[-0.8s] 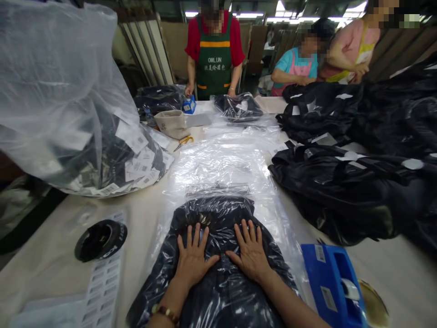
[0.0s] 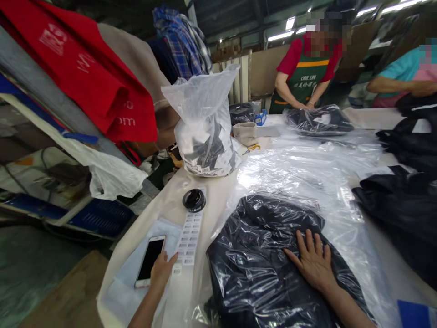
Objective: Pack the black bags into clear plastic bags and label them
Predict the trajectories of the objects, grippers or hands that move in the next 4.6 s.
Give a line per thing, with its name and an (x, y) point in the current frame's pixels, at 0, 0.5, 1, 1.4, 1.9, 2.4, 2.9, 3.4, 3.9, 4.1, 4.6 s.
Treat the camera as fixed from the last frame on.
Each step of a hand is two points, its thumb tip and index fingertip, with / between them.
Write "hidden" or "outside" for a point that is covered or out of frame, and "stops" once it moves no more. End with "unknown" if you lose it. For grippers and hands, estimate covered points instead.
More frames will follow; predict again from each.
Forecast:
small white barcode label: hidden hidden hidden (177, 264) (169, 273) (199, 273) (238, 243) (279, 238) (285, 236) stops

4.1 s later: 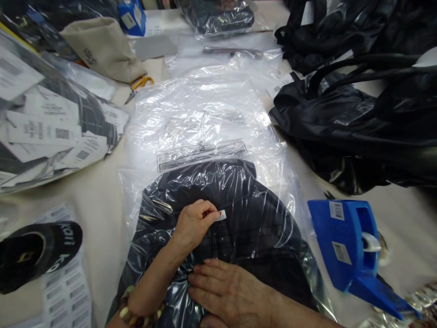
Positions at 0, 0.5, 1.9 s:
left hand: (218, 212)/(216, 219) (218, 212)/(215, 218) (219, 260)/(220, 229)
right hand: outside/(190, 294) outside/(189, 294) (212, 265)/(204, 245)

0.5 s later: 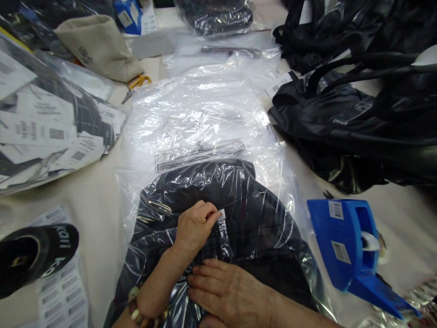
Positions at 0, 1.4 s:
left hand: (217, 212)/(214, 219) (218, 261)/(220, 230)
right hand: outside/(189, 296) (211, 266)/(203, 246)

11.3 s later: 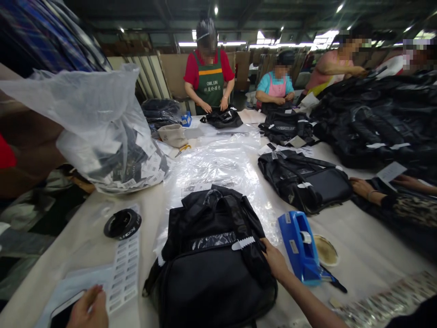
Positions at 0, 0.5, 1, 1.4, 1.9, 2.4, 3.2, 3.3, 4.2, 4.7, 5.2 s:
black backpack with white strap wraps: (213, 260) (214, 258) (218, 250) (216, 249) (220, 255) (220, 256) (214, 259) (215, 259) (213, 259) (215, 255) (215, 255)
left hand: (110, 286)/(109, 279) (216, 276)/(215, 254) (215, 278)/(215, 256) (205, 276)/(208, 259) (158, 261)/(152, 244) (189, 271)/(175, 256) (200, 272)/(194, 252) stops
right hand: (259, 248)/(258, 242) (261, 246)/(258, 244) (218, 271)/(215, 252) (221, 270)/(216, 253) (221, 270)/(216, 253) (219, 271)/(217, 252) (255, 255)/(254, 240) (258, 246)/(264, 233) (240, 266)/(232, 249) (237, 267)/(232, 248) (236, 266)/(231, 247)

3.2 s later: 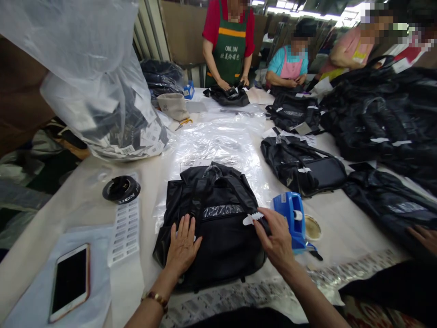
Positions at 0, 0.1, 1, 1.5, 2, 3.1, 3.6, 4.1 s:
right hand: (254, 223)/(254, 211) (256, 217)/(262, 208) (237, 233)/(231, 219) (233, 235)/(230, 219) (233, 234)/(229, 218) unknown

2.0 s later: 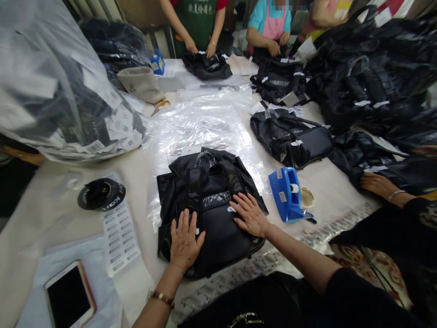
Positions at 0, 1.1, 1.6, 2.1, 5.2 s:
black backpack with white strap wraps: (212, 212) (212, 212) (212, 212) (212, 212) (210, 194)

